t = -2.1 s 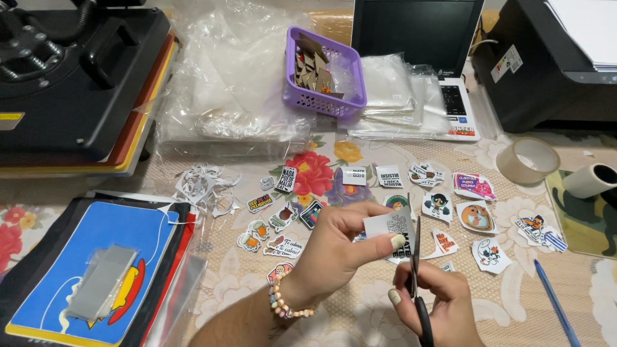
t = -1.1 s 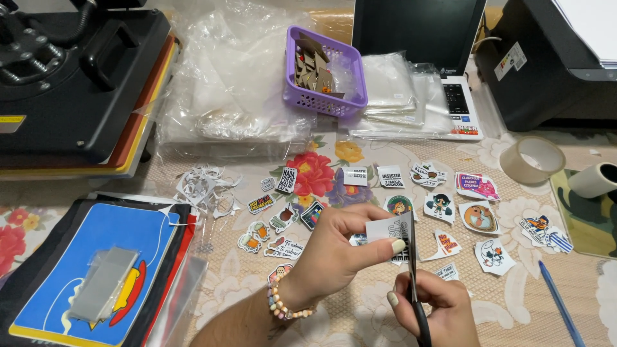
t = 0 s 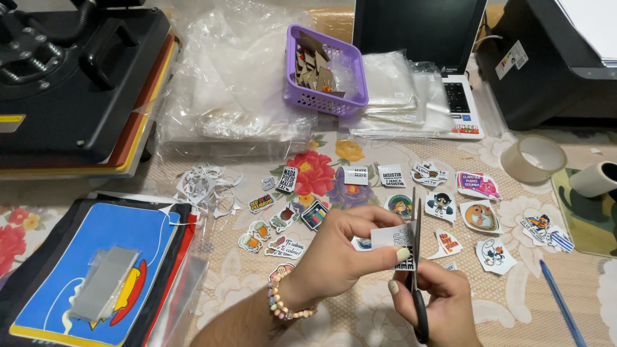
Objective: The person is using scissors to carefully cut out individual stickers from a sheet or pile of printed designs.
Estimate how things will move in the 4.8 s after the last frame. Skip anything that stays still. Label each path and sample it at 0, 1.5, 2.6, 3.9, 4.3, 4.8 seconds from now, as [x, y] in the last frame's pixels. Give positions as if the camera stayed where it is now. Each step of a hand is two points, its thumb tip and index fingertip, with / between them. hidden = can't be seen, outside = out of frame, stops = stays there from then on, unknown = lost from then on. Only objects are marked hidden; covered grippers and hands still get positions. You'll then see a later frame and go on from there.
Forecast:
black-handled scissors: [415, 267] [422, 267] [428, 277] [431, 275] [430, 274] [435, 274]
white MATE text sticker: [396, 246] [406, 253] [400, 263] [409, 247] stops
left hand: [403, 252]/[355, 258] [410, 249]/[415, 240] [406, 261]/[397, 267] [416, 257]/[417, 254] [410, 258]/[410, 254] [415, 260]/[417, 253]
right hand: [394, 283]/[398, 285] [398, 279]/[399, 256] [414, 303]/[418, 305] [404, 294]/[410, 291] [405, 291]/[412, 290] [408, 290]/[415, 294]

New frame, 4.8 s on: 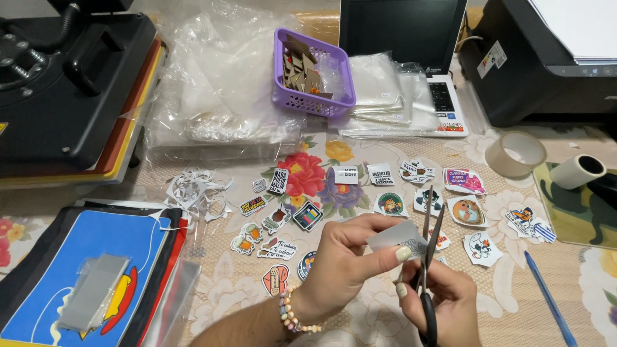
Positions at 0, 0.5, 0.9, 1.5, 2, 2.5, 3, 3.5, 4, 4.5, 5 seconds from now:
black-handled scissors: [424, 268] [423, 272] [421, 271] [420, 266] [425, 277] [426, 288] [426, 284] [427, 271] [428, 269] [432, 277] [427, 292]
white MATE text sticker: [400, 242] [399, 239] [399, 237] [398, 236] [401, 244] [402, 256] [399, 253] [402, 248] [404, 247] [413, 242] [410, 248]
left hand: [403, 253]/[405, 247] [399, 239]/[400, 240] [403, 249]/[404, 240] [401, 250]/[404, 246] [398, 260]/[379, 268] [401, 271]/[403, 268] [403, 266]/[363, 275] [402, 261]/[373, 277] [409, 263]/[379, 282] [406, 252]/[400, 267] [403, 253]/[395, 262]
right hand: [399, 284]/[406, 288] [400, 293]/[408, 297] [393, 290]/[403, 294] [394, 286]/[399, 283] [409, 302]/[415, 304] [421, 309]/[427, 319] [411, 305]/[415, 309] [404, 299]/[405, 293] [401, 293]/[406, 292] [404, 297]/[415, 298] [409, 312]/[416, 316]

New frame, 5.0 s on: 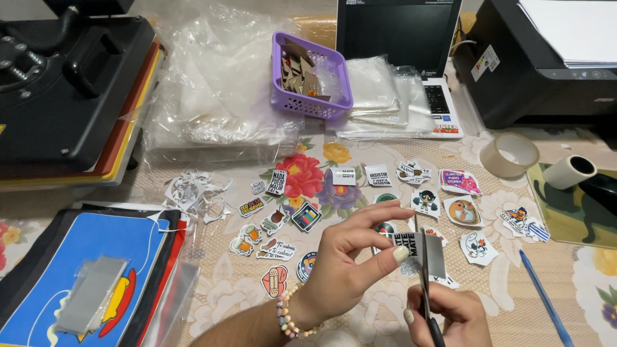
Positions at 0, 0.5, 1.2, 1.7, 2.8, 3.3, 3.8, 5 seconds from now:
black-handled scissors: [425, 291] [421, 291] [418, 289] [422, 284] [425, 278] [429, 280] [432, 284] [379, 207]
white MATE text sticker: [409, 247] [408, 248] [406, 248] [414, 262] [415, 268] [419, 267] [422, 261] [328, 241]
grayish paper offcut strip: [436, 256] [432, 258] [430, 255] [436, 264] [437, 269] [443, 276] [446, 275] [295, 208]
left hand: [402, 251]/[394, 261] [402, 251]/[396, 258] [401, 251]/[393, 259] [408, 261]/[401, 266] [412, 267]/[403, 273] [408, 268]/[403, 271] [408, 263]/[402, 265] [306, 233]/[309, 218]
right hand: [407, 311]/[415, 315] [405, 312]/[411, 317] [400, 310]/[407, 315] [398, 305]/[404, 305] [400, 294]/[399, 281] [410, 302]/[418, 306] [417, 305]/[414, 296] [348, 235]/[359, 219]

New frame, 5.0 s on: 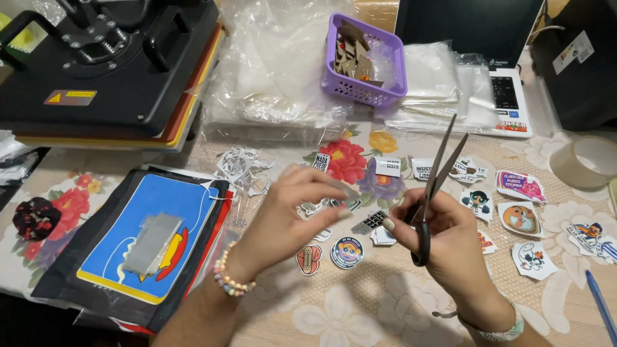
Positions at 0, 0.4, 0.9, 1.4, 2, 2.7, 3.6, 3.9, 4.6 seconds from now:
black-handled scissors: [427, 198] [430, 200] [379, 160] [353, 144] [464, 215] [438, 242] [502, 184] [502, 197] [453, 207]
white MATE text sticker: [372, 221] [372, 222] [338, 164] stops
white MATE text sticker: [389, 166] [389, 166] hidden hidden [394, 166] [403, 157] [412, 190] [413, 195] [404, 206]
grayish paper offcut strip: [339, 187] [239, 142] hidden hidden hidden hidden hidden hidden hidden
left hand: [349, 213]/[353, 199] [236, 137]/[241, 146] [271, 146]/[271, 143] [300, 178]/[299, 174] [387, 168]/[381, 174] [392, 156]/[395, 155] [388, 209]/[391, 190] [396, 210]/[401, 189] [393, 195]/[391, 197]
right hand: [389, 223]/[403, 208] [396, 225]/[407, 213] [363, 176]/[368, 164] [364, 160]/[360, 151] [434, 229]/[448, 221] [414, 250]/[425, 239] [431, 200]/[465, 179] [429, 207]/[467, 187] [404, 223]/[428, 199]

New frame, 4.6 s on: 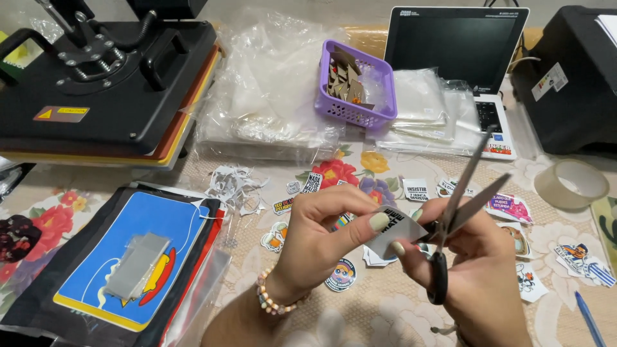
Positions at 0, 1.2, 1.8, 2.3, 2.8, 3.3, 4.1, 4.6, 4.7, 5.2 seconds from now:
black-handled scissors: [443, 231] [489, 247] [456, 236] [370, 236] [373, 235] [375, 237] [386, 250] stops
white MATE text sticker: [395, 231] [390, 245] [358, 215] [339, 198] [339, 200] [340, 201] [354, 215] stops
left hand: [385, 220]/[383, 222] [399, 265]/[401, 246] [362, 221]/[356, 230] [347, 205]/[334, 219] [347, 207]/[334, 223] [349, 206]/[343, 214] [362, 220]/[367, 211] [361, 218]/[368, 205] [363, 219]/[367, 207] [363, 218]/[376, 205]
right hand: [396, 247]/[419, 223] [425, 240]/[466, 220] [400, 256]/[422, 221] [337, 261]/[349, 256] [336, 261]/[351, 259] [342, 259]/[355, 258] [364, 277]/[367, 270] [362, 275]/[366, 271] [363, 275]/[368, 273] [364, 274]/[370, 275]

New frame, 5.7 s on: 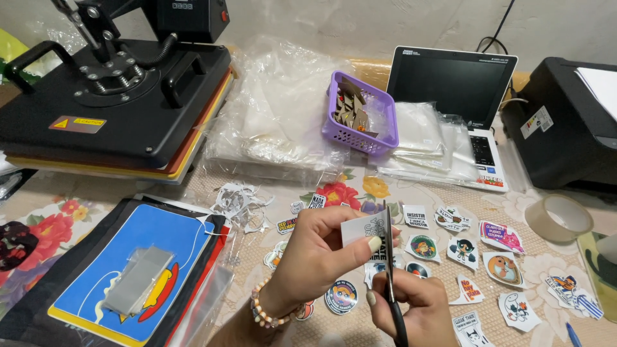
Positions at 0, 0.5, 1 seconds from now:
black-handled scissors: [389, 270] [401, 268] [405, 267]
white MATE text sticker: [367, 236] [384, 250] [386, 255]
left hand: [379, 243]/[389, 230] [392, 254]/[404, 243] [391, 260]/[401, 250]
right hand: [369, 295]/[376, 300] [380, 290]/[379, 288] [384, 289]/[385, 291]

